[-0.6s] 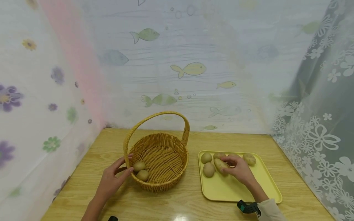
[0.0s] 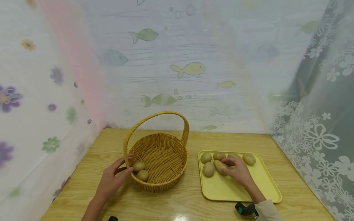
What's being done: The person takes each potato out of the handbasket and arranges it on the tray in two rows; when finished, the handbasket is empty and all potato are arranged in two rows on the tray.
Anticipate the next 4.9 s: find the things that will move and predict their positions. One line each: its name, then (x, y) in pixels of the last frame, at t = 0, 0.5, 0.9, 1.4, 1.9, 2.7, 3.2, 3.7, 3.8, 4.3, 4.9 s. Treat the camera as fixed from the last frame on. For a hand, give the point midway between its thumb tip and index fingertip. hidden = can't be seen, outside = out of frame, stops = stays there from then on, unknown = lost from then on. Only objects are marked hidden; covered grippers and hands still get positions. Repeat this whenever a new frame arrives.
right hand: (219, 165) (221, 161) (216, 152) (195, 147) (180, 146) (153, 150) (142, 155) (135, 162) (134, 164) (135, 166) (139, 165)

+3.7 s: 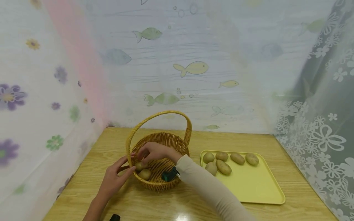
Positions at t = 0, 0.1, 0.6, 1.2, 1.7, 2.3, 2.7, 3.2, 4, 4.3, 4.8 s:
oval potato: (141, 166) (141, 166) (140, 165) (143, 165) (146, 160) (150, 152) (154, 149) (157, 146) (164, 147) (168, 147) (173, 147)
right hand: (137, 161) (137, 163) (138, 165) (141, 164) (143, 160) (146, 154) (150, 151) (153, 148) (161, 149) (164, 149) (169, 148)

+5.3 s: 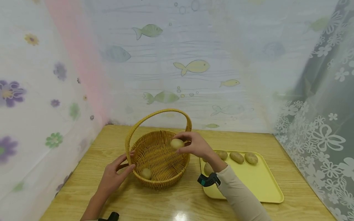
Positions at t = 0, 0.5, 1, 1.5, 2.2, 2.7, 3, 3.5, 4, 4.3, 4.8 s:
oval potato: (177, 144) (181, 145) (188, 144) (196, 146) (211, 148) (220, 150) (227, 151) (233, 154) (236, 159) (238, 163) (240, 167)
right hand: (173, 145) (177, 145) (184, 145) (192, 146) (207, 147) (216, 149) (222, 150) (228, 153) (231, 157) (233, 161) (235, 165)

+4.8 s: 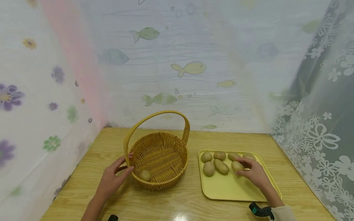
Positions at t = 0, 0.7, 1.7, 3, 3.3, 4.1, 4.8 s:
right hand: (233, 166) (234, 166) (219, 151) (166, 149) (160, 151) (143, 165) (140, 177)

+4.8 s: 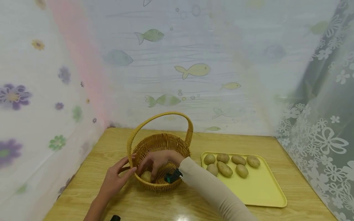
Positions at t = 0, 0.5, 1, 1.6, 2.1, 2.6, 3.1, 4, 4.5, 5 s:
round potato: (147, 177) (147, 175) (146, 167) (152, 160) (156, 156) (159, 155) (164, 153) (180, 152) (191, 151) (201, 154)
right hand: (142, 177) (143, 177) (142, 167) (147, 160) (151, 157) (155, 156) (160, 154) (177, 151) (187, 151) (197, 153)

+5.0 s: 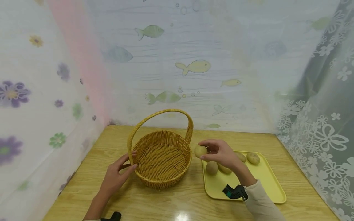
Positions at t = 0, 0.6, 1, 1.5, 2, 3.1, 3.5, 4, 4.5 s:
round potato: (201, 152) (212, 156) (220, 157) (228, 158) (232, 157) (248, 163) (251, 165) (255, 168) (256, 169)
right hand: (197, 151) (209, 154) (217, 156) (225, 156) (229, 155) (244, 159) (248, 162) (252, 165) (253, 166)

